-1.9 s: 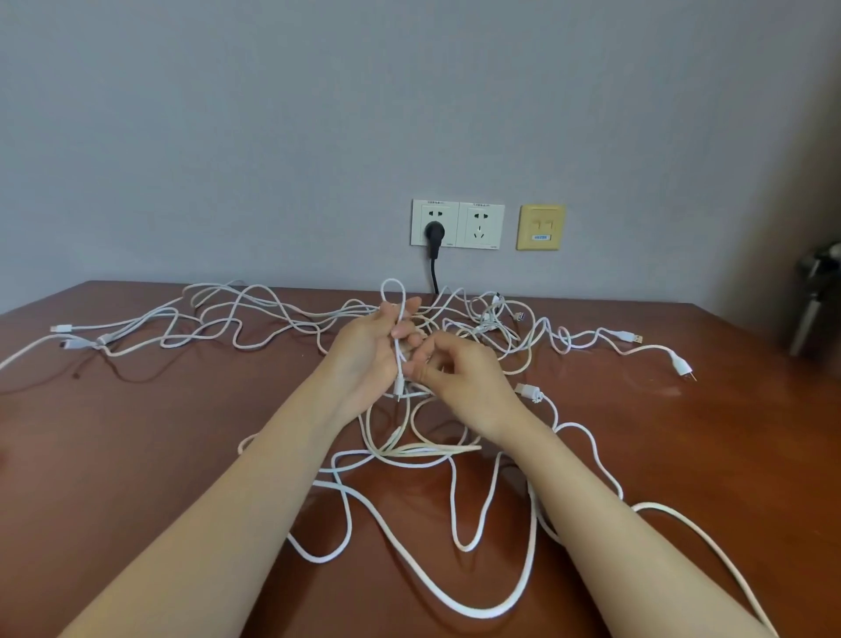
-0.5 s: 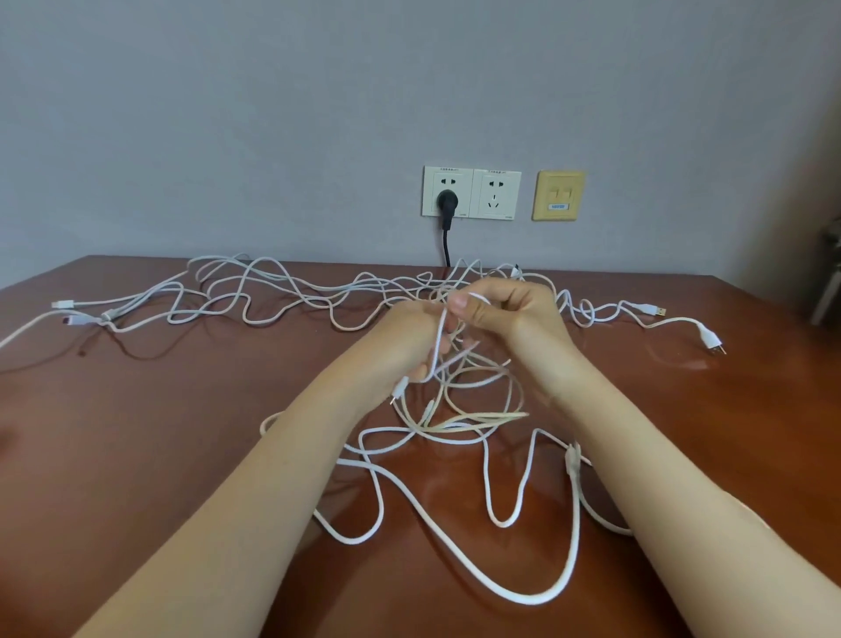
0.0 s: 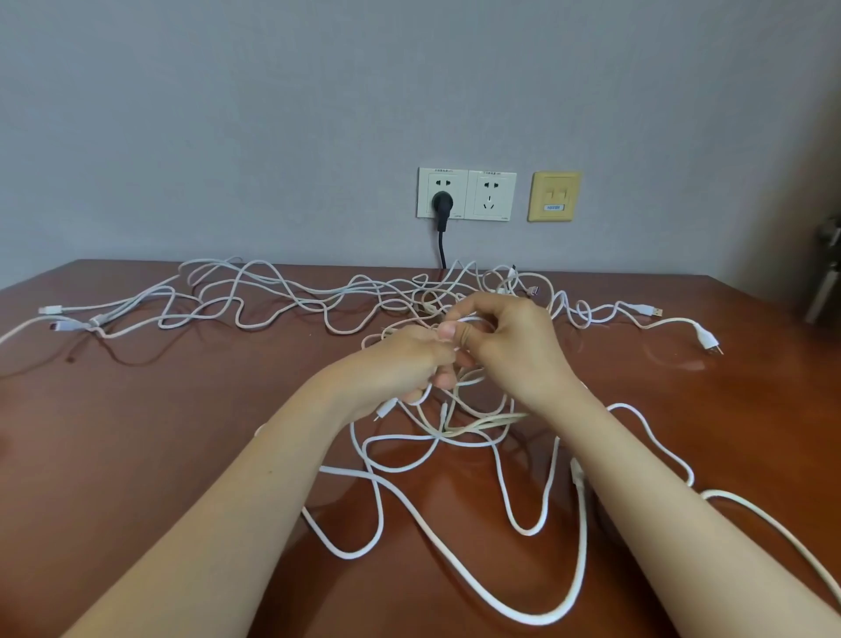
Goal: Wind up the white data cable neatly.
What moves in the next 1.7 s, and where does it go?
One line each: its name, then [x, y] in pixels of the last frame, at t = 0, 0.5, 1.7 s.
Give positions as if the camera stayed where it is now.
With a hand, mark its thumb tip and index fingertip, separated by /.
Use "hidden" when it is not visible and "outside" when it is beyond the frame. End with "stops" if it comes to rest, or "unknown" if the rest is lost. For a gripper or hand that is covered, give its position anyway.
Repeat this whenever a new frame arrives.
white data cable: [447, 349] [436, 317] [420, 299]
right hand: [439, 322]/[442, 325] [452, 306]/[442, 300] [433, 322]/[420, 307]

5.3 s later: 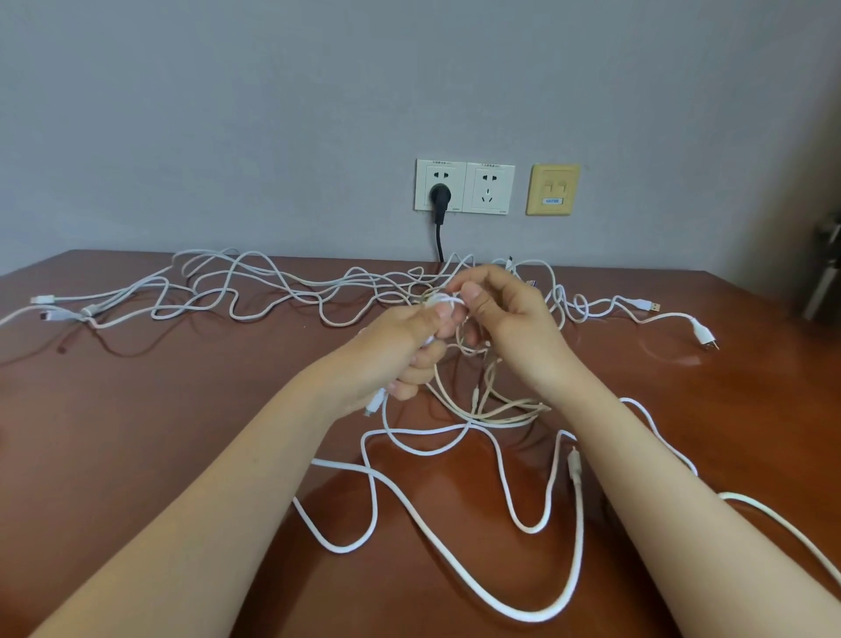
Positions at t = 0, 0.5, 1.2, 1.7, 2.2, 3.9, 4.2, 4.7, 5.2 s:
white data cable: [435, 320] [399, 291] [409, 305] [390, 307] [337, 334] [439, 335] [408, 296] [419, 305] [422, 298]
left hand: [448, 293]/[439, 333] [388, 268]/[393, 299] [402, 272]/[421, 299] [374, 268]/[401, 294] [323, 271]/[333, 281] [464, 326]/[454, 356] [428, 286]/[428, 319] [435, 290]/[435, 330] [417, 278]/[444, 307]
right hand: [458, 288]/[450, 294] [449, 306]/[449, 305] [420, 331]/[415, 328] [413, 329]/[413, 322] [405, 329]/[413, 337] [446, 288]/[456, 307] [452, 300]/[452, 334] [456, 284]/[460, 313] [427, 318]/[424, 357]

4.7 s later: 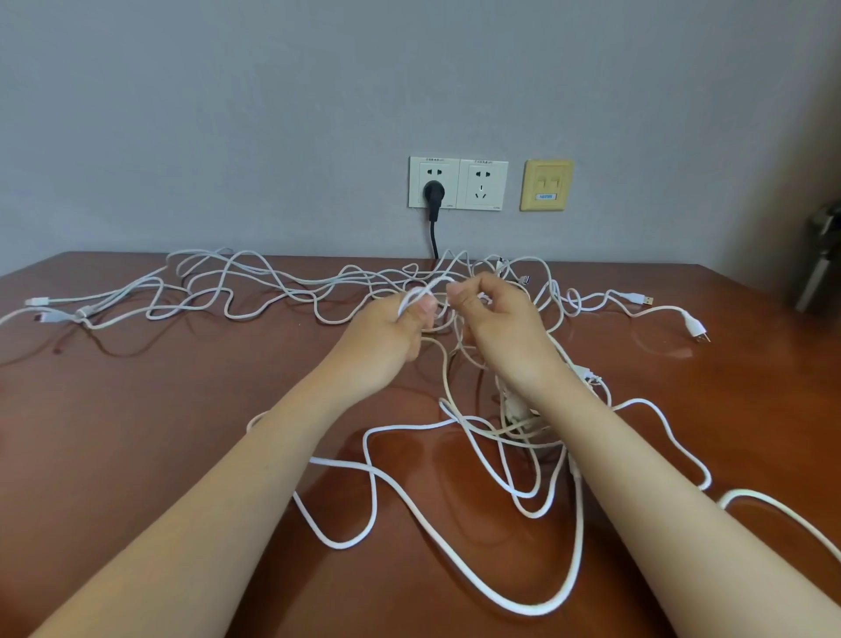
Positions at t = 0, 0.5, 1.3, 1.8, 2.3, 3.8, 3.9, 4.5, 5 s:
white data cable: [411, 301] [414, 294] [422, 337] [428, 344] [451, 340] [385, 258] [376, 262] [463, 349] [434, 271]
left hand: [427, 286]/[427, 326] [409, 274]/[435, 303] [415, 254]/[455, 313] [444, 298]/[460, 341] [455, 346]/[458, 357] [374, 255]/[390, 272] [366, 259]/[381, 271] [451, 355]/[464, 352] [424, 280]/[427, 275]
right hand: [448, 280]/[452, 309] [419, 314]/[417, 353] [427, 280]/[423, 311] [447, 293]/[462, 323] [466, 283]/[485, 319] [422, 292]/[432, 312] [390, 321]/[414, 333] [454, 282]/[453, 310] [444, 281]/[455, 318]

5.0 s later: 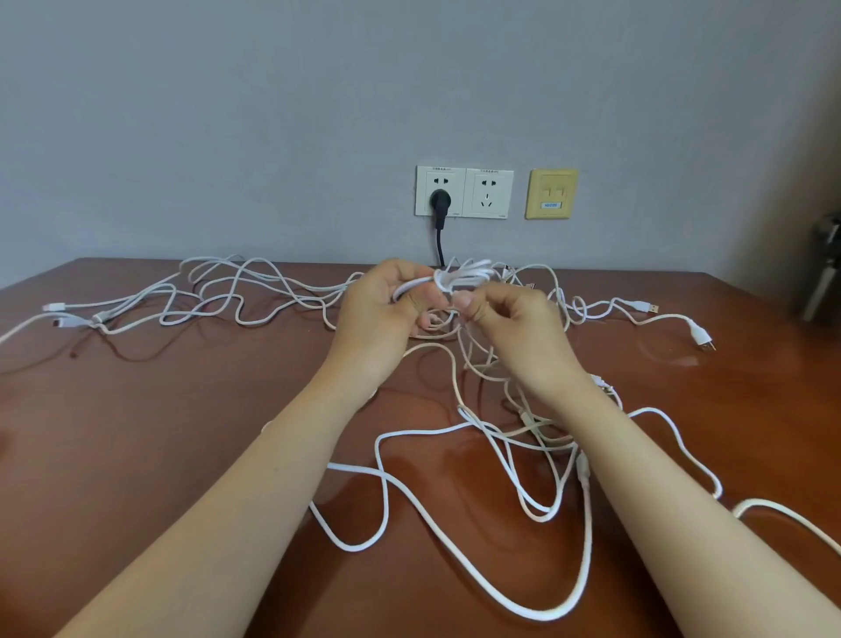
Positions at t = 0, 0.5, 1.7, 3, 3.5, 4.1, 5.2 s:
white data cable: [443, 280] [421, 301] [437, 295] [418, 289] [417, 324] [461, 334] [451, 330]
left hand: [432, 289]/[436, 284] [417, 297]/[419, 300] [417, 295]/[428, 296] [403, 298]/[409, 293] [427, 334]/[450, 305] [469, 332]/[471, 321] [462, 332]/[459, 297]
right hand: [452, 290]/[463, 326] [422, 312]/[422, 318] [433, 305]/[432, 331] [434, 315]/[434, 319] [423, 325]/[412, 329] [464, 280]/[477, 286] [457, 301]/[458, 302]

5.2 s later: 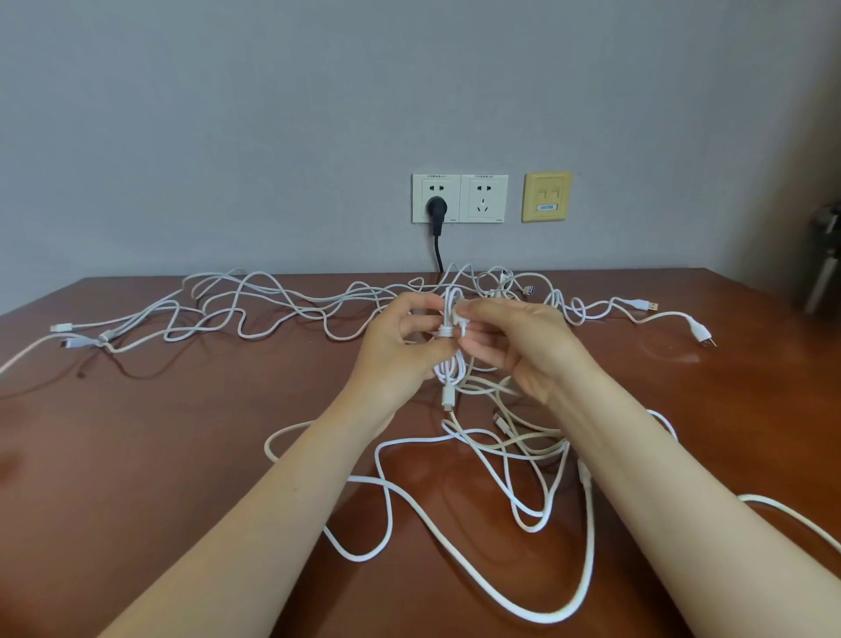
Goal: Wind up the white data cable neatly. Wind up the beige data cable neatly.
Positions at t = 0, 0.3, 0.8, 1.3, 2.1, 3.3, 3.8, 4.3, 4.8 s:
white data cable: [448, 337] [451, 344] [457, 354] [453, 337] [448, 323] [323, 286] [170, 298] [47, 334] [2, 395]
left hand: [459, 339]/[455, 304] [467, 348]/[468, 297] [471, 359]/[481, 305] [464, 344]/[468, 296] [463, 308]/[452, 291] [271, 277]/[280, 228] [83, 288]/[113, 272] outside outside
right hand: [453, 308]/[454, 309] [455, 319]/[455, 320] [455, 313]/[484, 313] [453, 311]/[451, 311] [457, 304]/[454, 287] [321, 295]/[318, 276] [112, 312]/[94, 291] outside outside

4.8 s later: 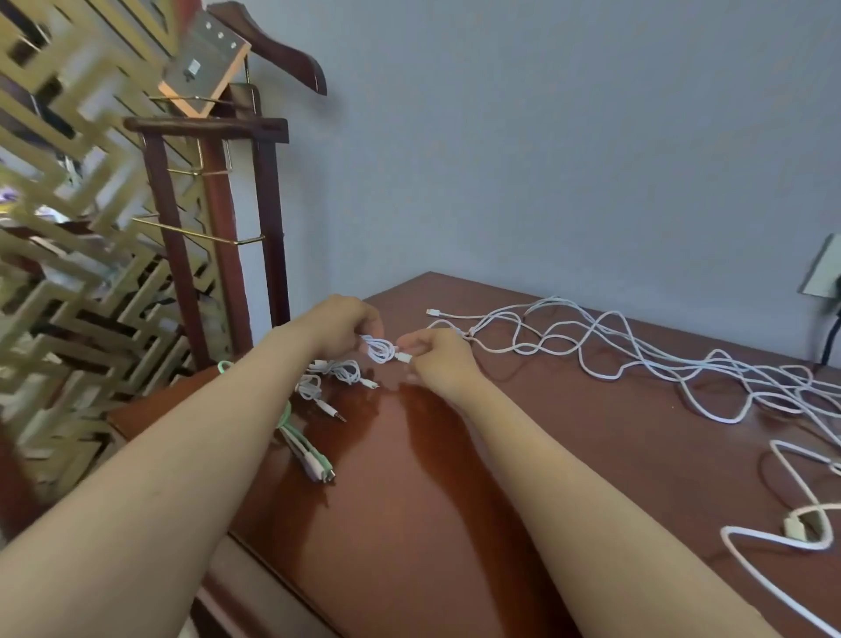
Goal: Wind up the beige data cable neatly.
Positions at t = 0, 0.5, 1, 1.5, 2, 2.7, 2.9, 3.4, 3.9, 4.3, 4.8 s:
white data cable: [374, 347] [378, 361] [358, 348] [358, 348] [358, 348] [358, 348] [358, 348] hidden hidden hidden hidden
beige data cable: [804, 506] [804, 506] [804, 506] [804, 506] outside outside outside outside outside outside outside
left hand: [361, 347]/[375, 343] [365, 335]/[395, 337] [521, 356]/[544, 382] [747, 460]/[775, 500] [830, 512]/[808, 482] [826, 433]/outside outside outside [758, 394]/[802, 421] [800, 396]/[832, 432] unknown
right hand: [419, 363]/[396, 349] [460, 358]/[437, 350] [645, 392]/[616, 384] outside outside outside outside outside outside outside outside

